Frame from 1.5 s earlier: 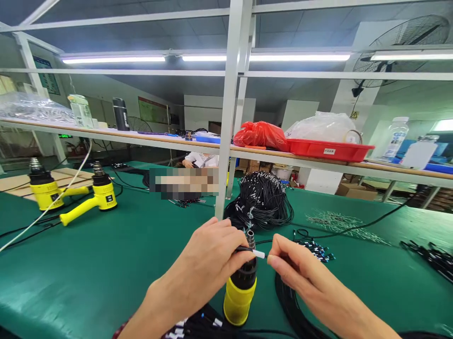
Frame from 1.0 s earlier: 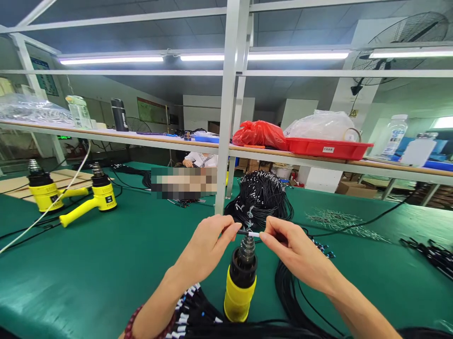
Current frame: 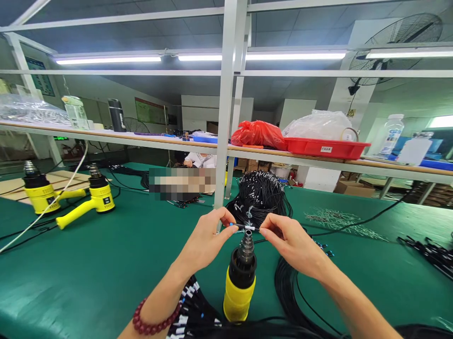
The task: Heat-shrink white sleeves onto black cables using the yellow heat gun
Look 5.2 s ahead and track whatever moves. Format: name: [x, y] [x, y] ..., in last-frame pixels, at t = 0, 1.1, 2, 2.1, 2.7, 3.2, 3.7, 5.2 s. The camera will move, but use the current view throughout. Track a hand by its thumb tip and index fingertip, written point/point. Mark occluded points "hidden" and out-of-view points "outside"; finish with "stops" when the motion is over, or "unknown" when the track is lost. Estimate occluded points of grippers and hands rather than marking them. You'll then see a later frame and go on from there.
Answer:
black cable with white sleeve: [249, 228] [248, 231] [290, 238] [306, 223] hidden hidden hidden hidden
black cable with white sleeve: hidden hidden hidden hidden hidden [192, 277] [244, 241] [250, 228]
left hand: [238, 224]/[235, 228] [237, 218]/[226, 237] [215, 242]/[211, 249] [211, 272]/[208, 274] [216, 338]/[218, 335] [195, 278]/[186, 288] [248, 244]/[239, 251] [239, 225]/[236, 230]
right hand: [261, 229]/[267, 239] [261, 234]/[262, 241] [289, 227]/[288, 234] [303, 232]/[302, 238] [298, 277]/[297, 273] [297, 257]/[293, 252] [260, 238]/[265, 253] [259, 228]/[262, 236]

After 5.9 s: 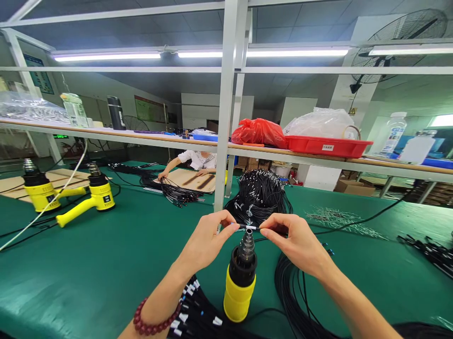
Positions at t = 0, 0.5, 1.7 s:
black cable with white sleeve: [251, 228] [248, 227] [326, 216]
left hand: [239, 222]/[236, 232] [237, 218]/[233, 235] [206, 277]/[208, 279]
right hand: [261, 229]/[260, 235] [262, 228]/[261, 239] [328, 238]/[327, 242]

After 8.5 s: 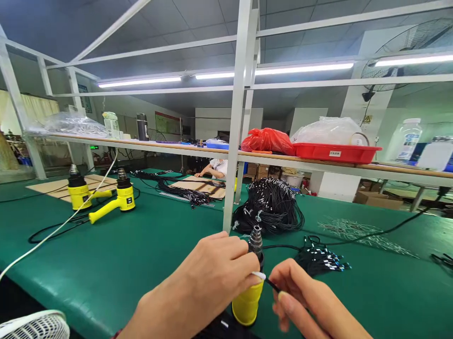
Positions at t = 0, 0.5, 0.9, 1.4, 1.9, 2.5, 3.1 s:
black cable with white sleeve: [259, 275] [265, 239] [260, 226] [259, 224] stops
left hand: [261, 275]/[250, 285] [249, 231]/[236, 246] [248, 217]/[239, 235] [247, 216]/[242, 230] [246, 218]/[243, 224] [247, 218]/[243, 230] [247, 215]/[241, 232]
right hand: [277, 285]/[277, 299] [273, 236]/[286, 249] [267, 224]/[280, 233] [265, 223]/[275, 229] [267, 224]/[269, 234] stops

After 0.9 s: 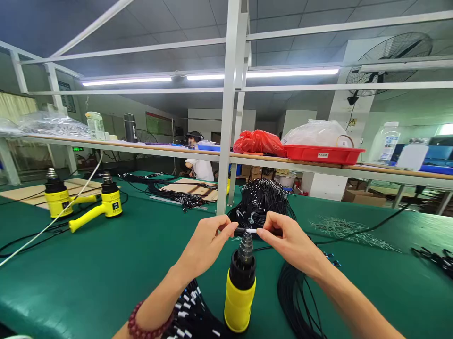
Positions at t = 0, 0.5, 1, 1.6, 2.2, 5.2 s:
left hand: [238, 221]/[229, 241] [238, 221]/[232, 235] [237, 223]/[234, 229] [237, 222]/[234, 235] [238, 219]/[232, 237] [245, 320]/[219, 309]
right hand: [258, 228]/[270, 237] [256, 227]/[265, 233] [258, 227]/[260, 238] stops

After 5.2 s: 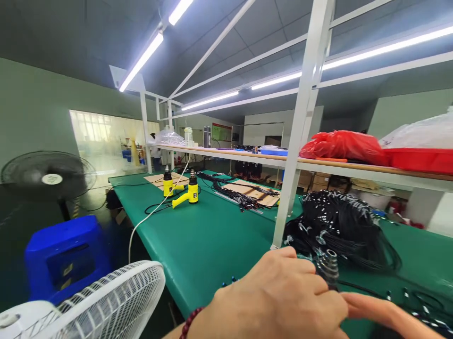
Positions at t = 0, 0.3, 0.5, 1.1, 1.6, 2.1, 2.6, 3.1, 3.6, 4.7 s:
black cable with white sleeve: hidden [361, 282] [358, 255] [340, 241] [337, 241] [337, 242] [335, 241] [338, 242] [337, 241] hidden
left hand: outside/[316, 315] [363, 283]/[344, 277] [338, 249]/[320, 253] [325, 227]/[311, 246] [324, 232]/[314, 243] [322, 227]/[313, 246] [323, 234]/[317, 243] [323, 231]/[318, 242] [322, 224]/[311, 243] outside

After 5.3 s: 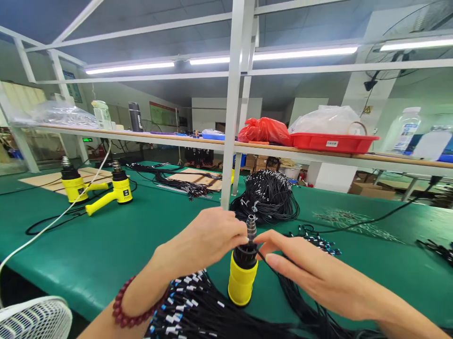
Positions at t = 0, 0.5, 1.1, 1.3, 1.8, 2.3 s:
black cable with white sleeve: [251, 244] [252, 213] stops
left hand: [248, 238]/[240, 251] [249, 211]/[237, 221] [242, 206]/[234, 220] [242, 207]/[235, 219] [240, 201]/[234, 218] [241, 206]/[237, 215]
right hand: [267, 256]/[258, 258] [263, 210]/[280, 221] [258, 210]/[275, 218] [258, 211]/[275, 219] [263, 211]/[269, 222] [263, 214]/[269, 221]

